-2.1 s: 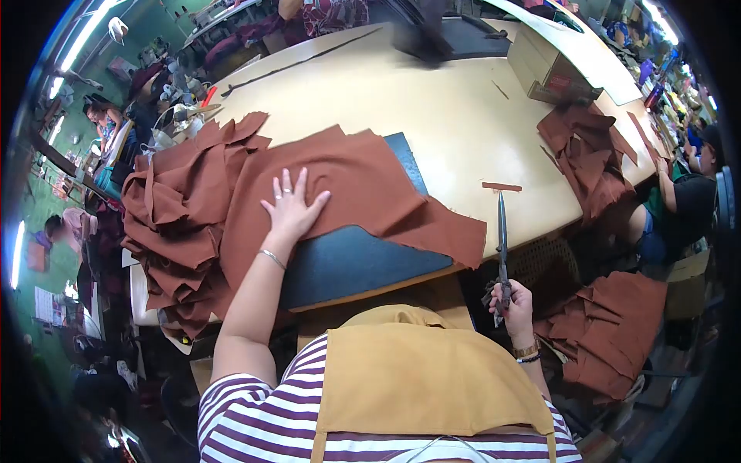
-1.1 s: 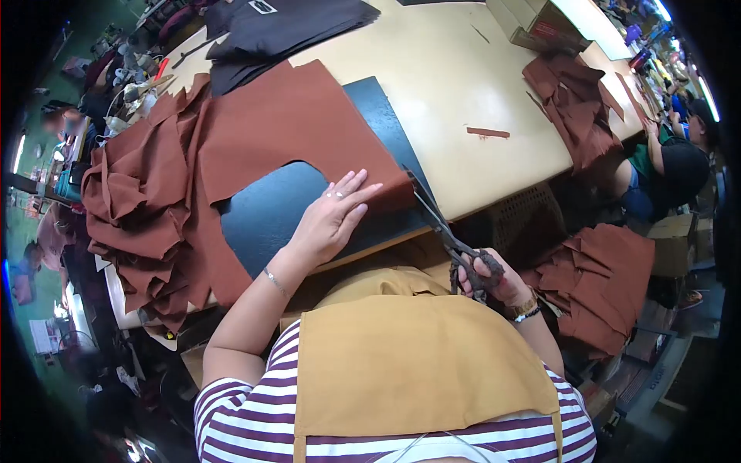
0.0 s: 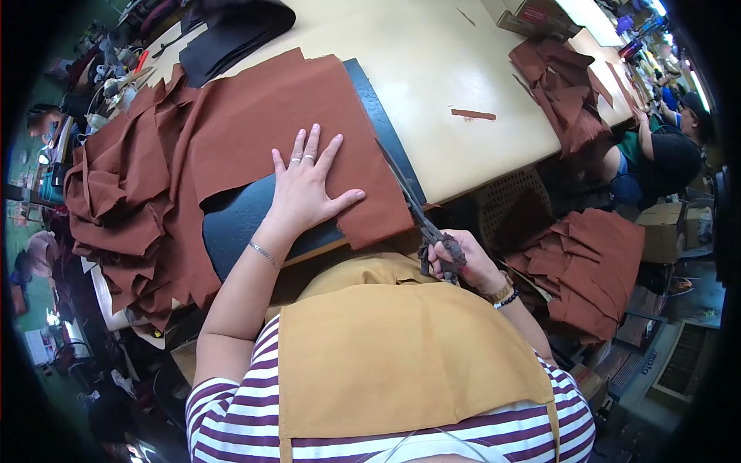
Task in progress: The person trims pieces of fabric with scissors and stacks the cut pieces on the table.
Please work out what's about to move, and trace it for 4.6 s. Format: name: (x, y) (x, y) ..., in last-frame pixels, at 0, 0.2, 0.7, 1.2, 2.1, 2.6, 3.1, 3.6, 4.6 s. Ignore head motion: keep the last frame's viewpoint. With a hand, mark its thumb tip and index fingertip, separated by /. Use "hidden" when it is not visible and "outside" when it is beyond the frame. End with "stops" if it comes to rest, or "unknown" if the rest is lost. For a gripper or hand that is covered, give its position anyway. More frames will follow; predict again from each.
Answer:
large scissors: (421, 216) (424, 220) (425, 216) (423, 212) (421, 213) (428, 201) (485, 154) (514, 93) (517, 101)
rust-brown fabric piece: (253, 128) (256, 129) (255, 135) (255, 142) (258, 157) (218, 165) (87, 161) (120, 158) (120, 158)
right hand: (433, 249)/(434, 257) (436, 254)/(437, 260) (436, 248)/(436, 258) (432, 243)/(431, 253) (426, 240)/(423, 248) (434, 228)/(429, 239) (483, 179)/(479, 185) (491, 106)/(499, 97) (602, 268)/(609, 272)

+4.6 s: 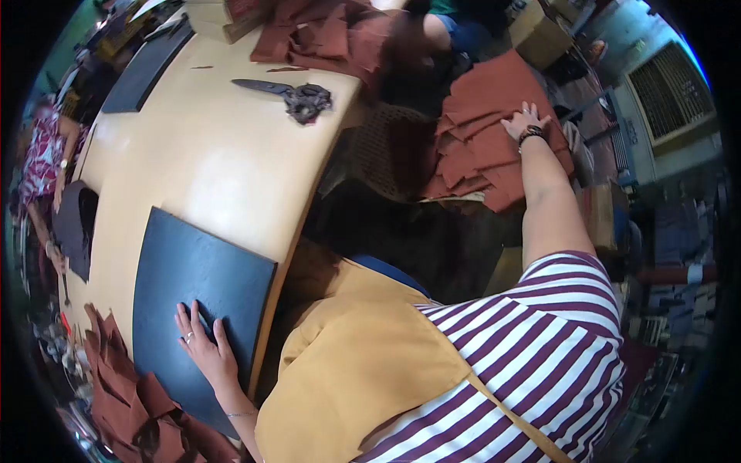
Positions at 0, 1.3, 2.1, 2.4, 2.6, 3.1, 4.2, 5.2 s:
rust-brown fabric piece: (504, 116) (176, 252) (185, 261) (165, 294) (165, 287) (113, 319) (196, 337) (152, 402)
left hand: (215, 322)/(194, 303) (169, 378)/(153, 359) (171, 309)/(170, 303) (136, 348)/(122, 342) (238, 320)/(208, 306) (100, 407)/(84, 386) (167, 306)/(146, 290) (120, 430)/(110, 421)
right hand: (504, 122)/(516, 117) (220, 377)/(221, 373) (246, 224)/(240, 195) (251, 234)/(243, 203) (247, 232)/(241, 210) (255, 81)/(223, 54) (243, 268)/(228, 242) (168, 166)/(151, 148)

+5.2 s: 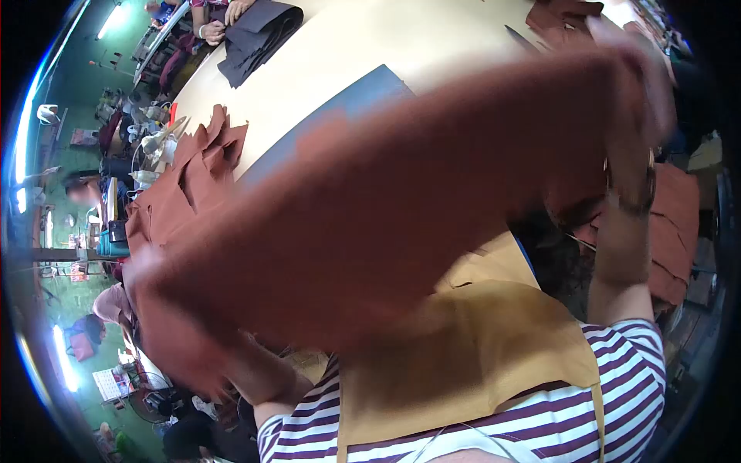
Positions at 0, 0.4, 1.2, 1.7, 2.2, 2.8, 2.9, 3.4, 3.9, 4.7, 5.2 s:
large scissors: (527, 44) (527, 44) (527, 44) (548, 70) (545, 101) (481, 198) (466, 196) (429, 183) stops
rust-brown fabric piece: (370, 220) (311, 182) (306, 163) (282, 157) (284, 166) (287, 160) (290, 163) hidden hidden (296, 162) (298, 158)
left hand: (182, 226)/(176, 210) (271, 185)/(238, 168) (320, 198)/(297, 150) (381, 183)/(367, 137) (385, 178)/(386, 148) (408, 144)/(398, 112) (409, 151)/(399, 119) unknown
right hand: (583, 64)/(573, 37) (419, 121)/(420, 92) (418, 185)/(415, 166) (559, 92)/(563, 82) (565, 115)/(551, 125) (521, 213)/(504, 227) (508, 210)/(492, 227) (466, 196)/(457, 217) (460, 207)/(457, 218) (452, 217)/(452, 223) (454, 210)/(451, 216)

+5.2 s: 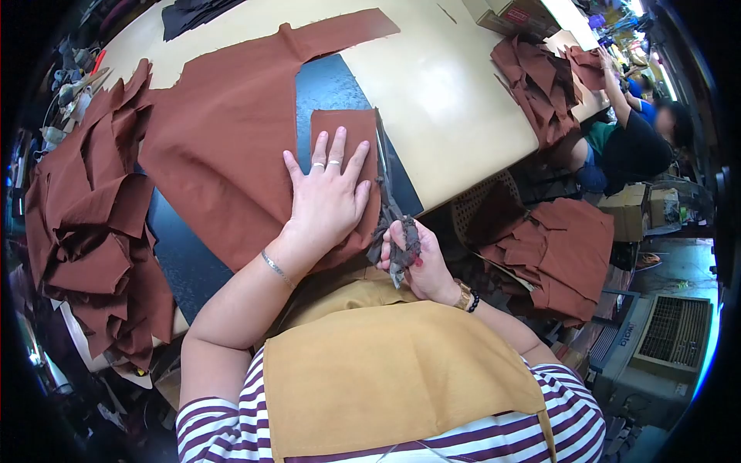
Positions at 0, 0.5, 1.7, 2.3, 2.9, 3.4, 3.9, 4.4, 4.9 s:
large scissors: (389, 203) (391, 196) (428, 227) (429, 223) (424, 220) (420, 218) (416, 212) (485, 190) (473, 201)
rust-brown fabric piece: (220, 139) (218, 138) hidden (198, 147) (203, 146) (208, 149) (211, 146) (213, 143) (253, 58)
right hand: (392, 227)/(385, 231) (395, 224)/(389, 229) (458, 259)/(452, 257) (458, 259)/(468, 257) (449, 255)/(459, 253) (442, 252)/(453, 250) (438, 245)/(448, 244) (510, 211)/(484, 221) (483, 231)/(467, 240)

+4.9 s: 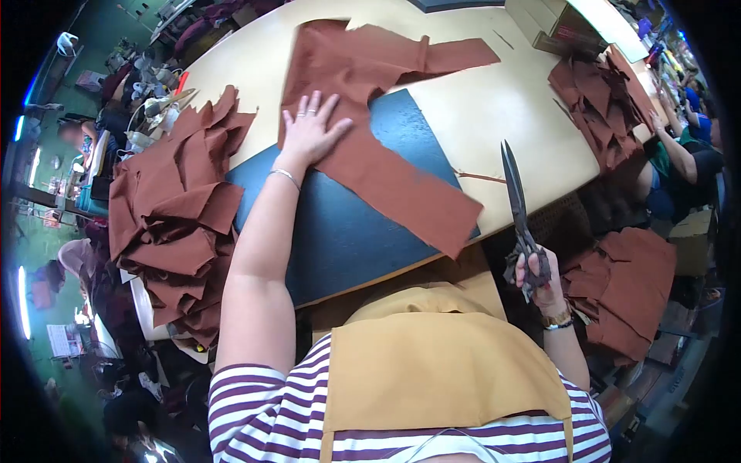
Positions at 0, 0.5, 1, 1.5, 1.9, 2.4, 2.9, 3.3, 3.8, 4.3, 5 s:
large scissors: (521, 226) (481, 235) (478, 241) (440, 238) (430, 243) (423, 230) (424, 227) (427, 226) (431, 231) stops
rust-brown fabric piece: (330, 93) (311, 109) (338, 141) (329, 173) (324, 181) (325, 187) (325, 193) (324, 196) (333, 196) (337, 200) (341, 204)
left hand: (347, 125)/(333, 96) (361, 228)/(358, 177) (365, 185)/(360, 141) (389, 234)/(366, 188) (386, 232)/(361, 190) unknown
right hand: (531, 255)/(519, 264) (491, 269)/(496, 275) (488, 270)/(491, 280) (464, 250)/(457, 273) (442, 268)/(439, 282) (433, 254)/(431, 267) (437, 251)/(433, 262) (437, 250)/(435, 263) (442, 255)/(441, 267) (444, 249)/(442, 264) (445, 257)/(442, 263)

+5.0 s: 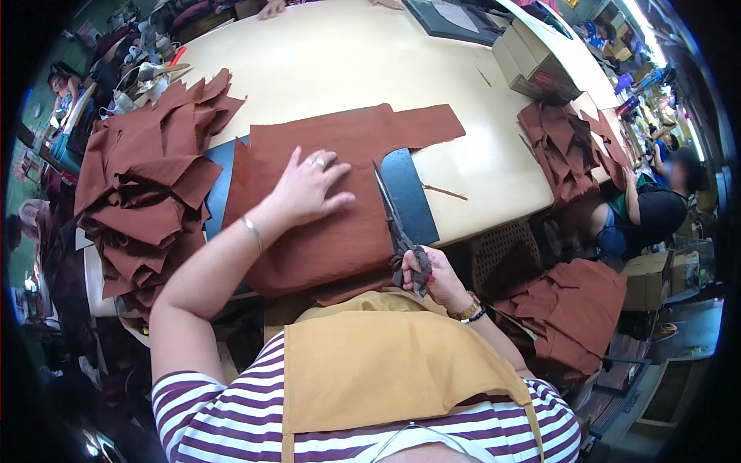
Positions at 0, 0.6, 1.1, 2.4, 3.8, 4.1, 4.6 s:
rust-brown fabric piece: (315, 197) (317, 210) (320, 228) hidden (338, 257) hidden hidden
left hand: (349, 203)/(344, 164) (352, 200)/(360, 145) (360, 210)/(353, 156) unknown

